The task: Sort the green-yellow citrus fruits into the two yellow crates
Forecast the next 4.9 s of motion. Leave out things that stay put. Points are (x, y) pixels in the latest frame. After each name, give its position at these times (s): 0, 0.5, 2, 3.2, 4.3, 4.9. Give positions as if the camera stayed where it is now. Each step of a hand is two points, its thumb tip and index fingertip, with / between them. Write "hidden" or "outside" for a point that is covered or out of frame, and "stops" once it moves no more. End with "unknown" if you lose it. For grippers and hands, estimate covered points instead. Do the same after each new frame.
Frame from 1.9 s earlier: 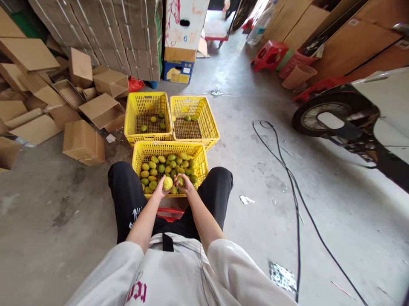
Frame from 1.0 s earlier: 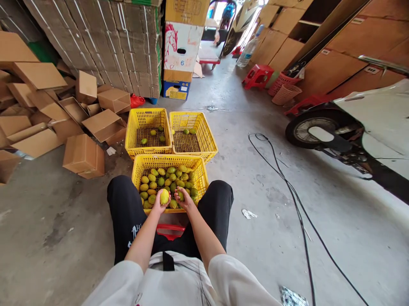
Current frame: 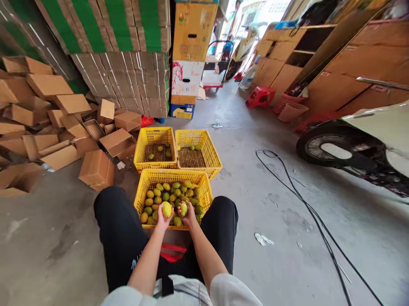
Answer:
large yellow lemon: (166, 209) (173, 206) (167, 177) (155, 186) (170, 177) (170, 175)
small green lemon: (183, 209) (188, 204) (190, 180) (186, 179) (193, 176) (186, 173)
left hand: (164, 204)/(167, 203) (171, 197)/(171, 199) (168, 169)/(171, 170) (153, 180)/(158, 178) (169, 168)/(173, 172) (165, 167)/(173, 166)
right hand: (184, 200)/(184, 202) (185, 195)/(187, 197) (185, 173)/(185, 173) (188, 175)/(186, 173) (192, 170)/(191, 170) (189, 167)/(185, 166)

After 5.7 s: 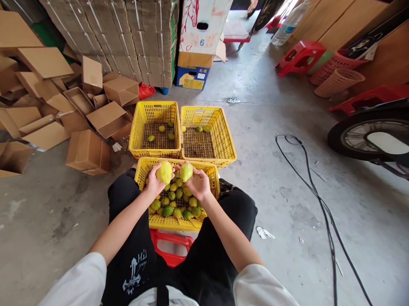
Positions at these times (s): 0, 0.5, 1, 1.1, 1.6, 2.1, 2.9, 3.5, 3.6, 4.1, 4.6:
left hand: (161, 162)/(166, 162) (172, 169)/(170, 164) (173, 170)/(172, 165) (174, 172)/(171, 165) (167, 165)/(172, 161) (170, 166)/(169, 161) (169, 165)/(168, 164) (164, 166)/(169, 161) (165, 164)/(169, 162) (170, 166)/(175, 166) (171, 167)/(172, 166)

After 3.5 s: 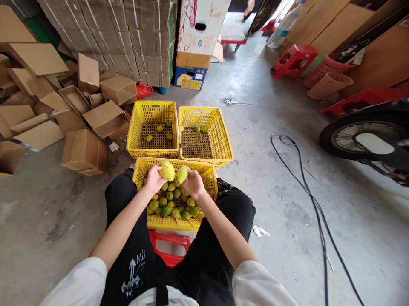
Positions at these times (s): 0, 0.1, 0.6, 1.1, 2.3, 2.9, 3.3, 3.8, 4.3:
left hand: (163, 166)/(168, 161) (164, 164)/(168, 162) (169, 166)/(173, 166) (170, 167)/(170, 166) (166, 168)/(169, 167) (172, 169)/(171, 168) (163, 164)/(167, 163) (169, 166)/(169, 166) (166, 164)/(166, 165)

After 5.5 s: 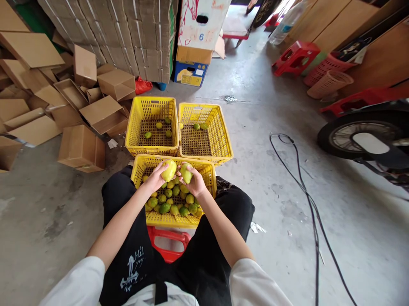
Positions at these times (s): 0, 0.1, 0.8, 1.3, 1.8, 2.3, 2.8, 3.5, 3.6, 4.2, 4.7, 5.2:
left hand: (169, 165)/(169, 161) (167, 167)/(169, 160) (167, 171)/(168, 160) (163, 166)/(164, 159) (170, 168)/(171, 156) (173, 167)/(170, 160) (177, 169)/(170, 166) (165, 165)/(168, 156) (167, 166)/(169, 155) (178, 179)/(169, 165) (165, 166)/(164, 165) (172, 168)/(170, 164)
right hand: (187, 167)/(185, 164) (189, 165)/(185, 163) (185, 167)/(183, 163) (188, 169)/(185, 163) (185, 165)/(185, 163) (185, 168)/(184, 162) (183, 167)/(186, 165) (187, 169)/(181, 162) (186, 169)/(181, 161) (179, 171)/(184, 167) (181, 172)/(178, 164) (182, 169)/(181, 164)

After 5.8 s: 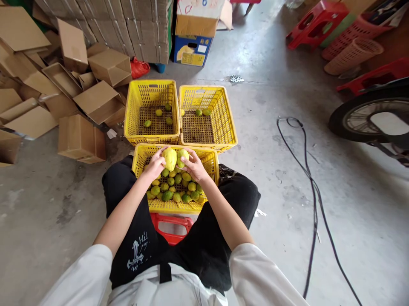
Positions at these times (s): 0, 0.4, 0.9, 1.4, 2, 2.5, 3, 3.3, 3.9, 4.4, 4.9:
left hand: (166, 162)/(170, 145) (169, 158)/(169, 145) (174, 156)/(171, 148) (165, 157)/(169, 146) (170, 155)/(166, 147) (162, 153)/(168, 144) (167, 156)/(167, 145) (170, 155)/(167, 148) (161, 153)/(165, 141) (169, 157)/(170, 147) (176, 161)/(175, 149)
right hand: (182, 157)/(185, 151) (188, 155)/(186, 149) (189, 152)/(187, 145) (186, 157)/(183, 146) (186, 155)/(186, 148) (187, 156)/(186, 148) (187, 158)/(188, 148) (186, 158)/(188, 148) (180, 166)/(178, 155) (187, 152)/(183, 156) (181, 160)/(185, 151)

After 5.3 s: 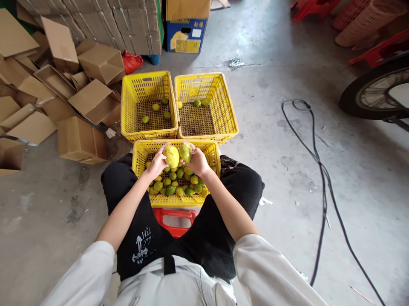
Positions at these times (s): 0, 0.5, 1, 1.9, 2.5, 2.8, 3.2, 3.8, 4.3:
left hand: (168, 156)/(172, 142) (175, 157)/(173, 150) (164, 153)/(168, 143) (171, 152)/(167, 145) (165, 154)/(169, 141) (168, 153)/(167, 142) (169, 151)/(170, 142) (167, 157)/(164, 137) (171, 155)/(163, 134)
right hand: (189, 152)/(183, 144) (183, 150)/(180, 146) (184, 150)/(180, 144) (179, 153)/(181, 147) (188, 149)/(180, 141) (185, 148)/(183, 143) (185, 149)/(183, 144) (186, 149)/(180, 140) (188, 145)/(184, 142)

